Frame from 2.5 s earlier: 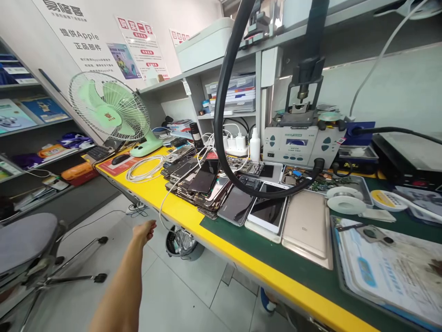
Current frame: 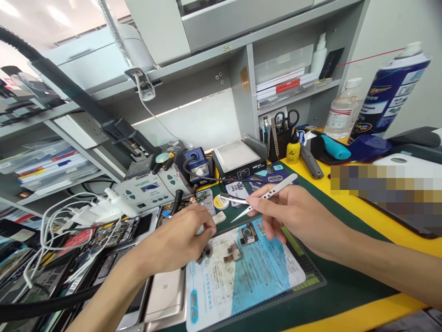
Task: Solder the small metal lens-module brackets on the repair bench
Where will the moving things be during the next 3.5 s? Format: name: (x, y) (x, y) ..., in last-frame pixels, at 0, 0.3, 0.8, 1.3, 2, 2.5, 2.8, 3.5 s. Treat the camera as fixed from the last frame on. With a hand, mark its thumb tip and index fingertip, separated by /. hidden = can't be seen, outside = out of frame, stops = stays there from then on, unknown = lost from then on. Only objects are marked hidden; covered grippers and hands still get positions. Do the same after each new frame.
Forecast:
left hand: (211, 229)/(213, 238) (207, 235)/(219, 241) (207, 238)/(218, 244) (214, 233)/(217, 241) (226, 229)/(225, 238) (219, 224)/(219, 234) (210, 230)/(209, 242) (208, 239)/(216, 242)

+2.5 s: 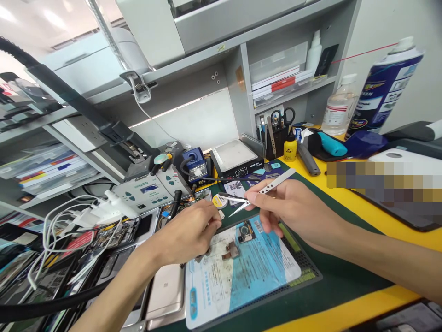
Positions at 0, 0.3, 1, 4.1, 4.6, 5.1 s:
silver perforated tweezers: (264, 190) (265, 190) (265, 191) (259, 205) (280, 195) (269, 199)
left hand: (217, 222)/(217, 233) (209, 229)/(208, 241) (207, 238)/(214, 241) unknown
right hand: (246, 195)/(246, 206) (244, 194)/(249, 209) (244, 193)/(250, 211) (238, 207)/(254, 215) (245, 210)/(262, 220) (245, 207)/(252, 212)

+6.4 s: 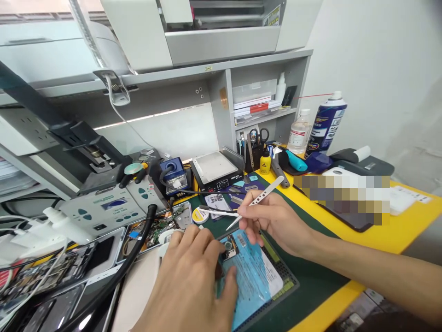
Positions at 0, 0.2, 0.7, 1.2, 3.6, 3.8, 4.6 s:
silver perforated tweezers: (256, 201) (261, 196) (264, 193) (261, 193) (257, 202) (262, 205) (263, 213)
left hand: (227, 264)/(224, 263) (222, 255)/(221, 263) (234, 240)/(232, 246) (228, 240)/(230, 244) unknown
right hand: (237, 212)/(247, 214) (242, 207)/(249, 209) (245, 202)/(251, 205) (244, 203)/(251, 204) (232, 212)/(235, 206) (233, 214)/(240, 213) (229, 237)/(242, 236)

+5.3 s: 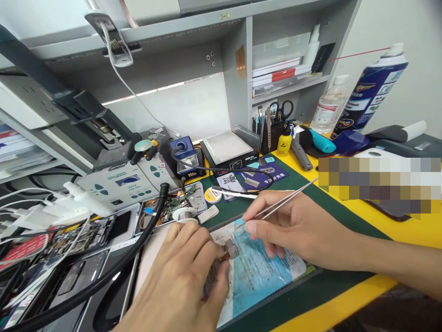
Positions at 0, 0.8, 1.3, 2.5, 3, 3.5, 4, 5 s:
silver perforated tweezers: (278, 205) (277, 204) (285, 245) (289, 245) (290, 252) (292, 239) (290, 230) (296, 255)
small silver camera module with copper flex cable: (231, 250) (231, 254) (223, 241) (231, 242) (230, 243) (233, 245) (234, 245) (231, 249)
left hand: (221, 259)/(224, 268) (228, 257)/(233, 253) (219, 248)/(223, 238) (221, 244)/(226, 239) (222, 244)/(227, 241) (223, 245)/(227, 242) (223, 249)/(229, 241) (221, 249)/(229, 248)
right hand: (240, 236)/(249, 226) (240, 233)/(247, 225) (238, 244)/(233, 246) (236, 241)/(240, 259) (242, 251)/(245, 260) (240, 242)/(247, 262) (235, 252)/(252, 266) (244, 257)/(254, 269)

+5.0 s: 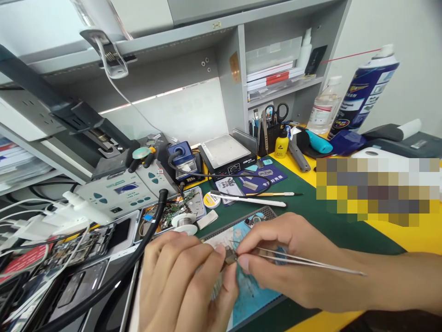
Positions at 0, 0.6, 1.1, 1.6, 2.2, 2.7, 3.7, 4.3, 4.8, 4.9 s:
silver perforated tweezers: (294, 261) (294, 263) (287, 245) (287, 243) (303, 242) (317, 272) (292, 284) (288, 285) stops
small silver camera module with copper flex cable: (229, 255) (231, 257) (230, 252) (230, 250) (226, 250) stops
left hand: (219, 256)/(226, 256) (223, 255)/(227, 264) (218, 258)/(225, 249) (219, 259)/(224, 245) (217, 258)/(221, 247) (217, 256)/(218, 246) (216, 257)/(213, 253) (216, 254)/(213, 252) (217, 254)/(217, 255) (217, 255)/(218, 256)
right hand: (242, 264)/(253, 277) (242, 263)/(251, 273) (233, 266)/(246, 264) (236, 265)/(245, 263) (242, 241)/(245, 249) (260, 262)/(268, 268) (264, 267)/(267, 284) (263, 269)/(259, 282) (265, 272)/(254, 286) (265, 269)/(257, 283)

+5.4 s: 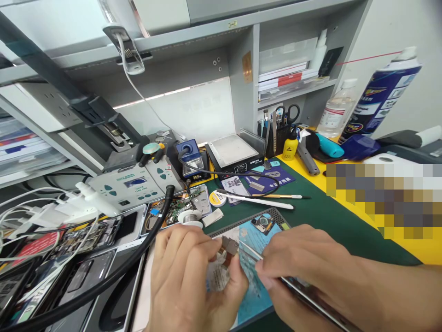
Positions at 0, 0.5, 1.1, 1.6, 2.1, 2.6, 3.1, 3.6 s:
silver perforated tweezers: (296, 290) (296, 288) (317, 233) (318, 239) (317, 238) (317, 238) (317, 234) (310, 214)
left hand: (223, 250)/(222, 253) (222, 249)/(220, 249) (224, 257)/(229, 246) (224, 258)/(228, 249) (224, 257)/(228, 248) (225, 256)/(228, 247) (226, 256)/(229, 247) (219, 251)/(220, 249)
right hand: (273, 272)/(270, 286) (269, 272)/(265, 283) (262, 246)/(275, 244) (261, 255)/(272, 249) (261, 257)/(273, 249) (261, 256)/(273, 249) (261, 239)/(274, 242) (261, 214)/(271, 218)

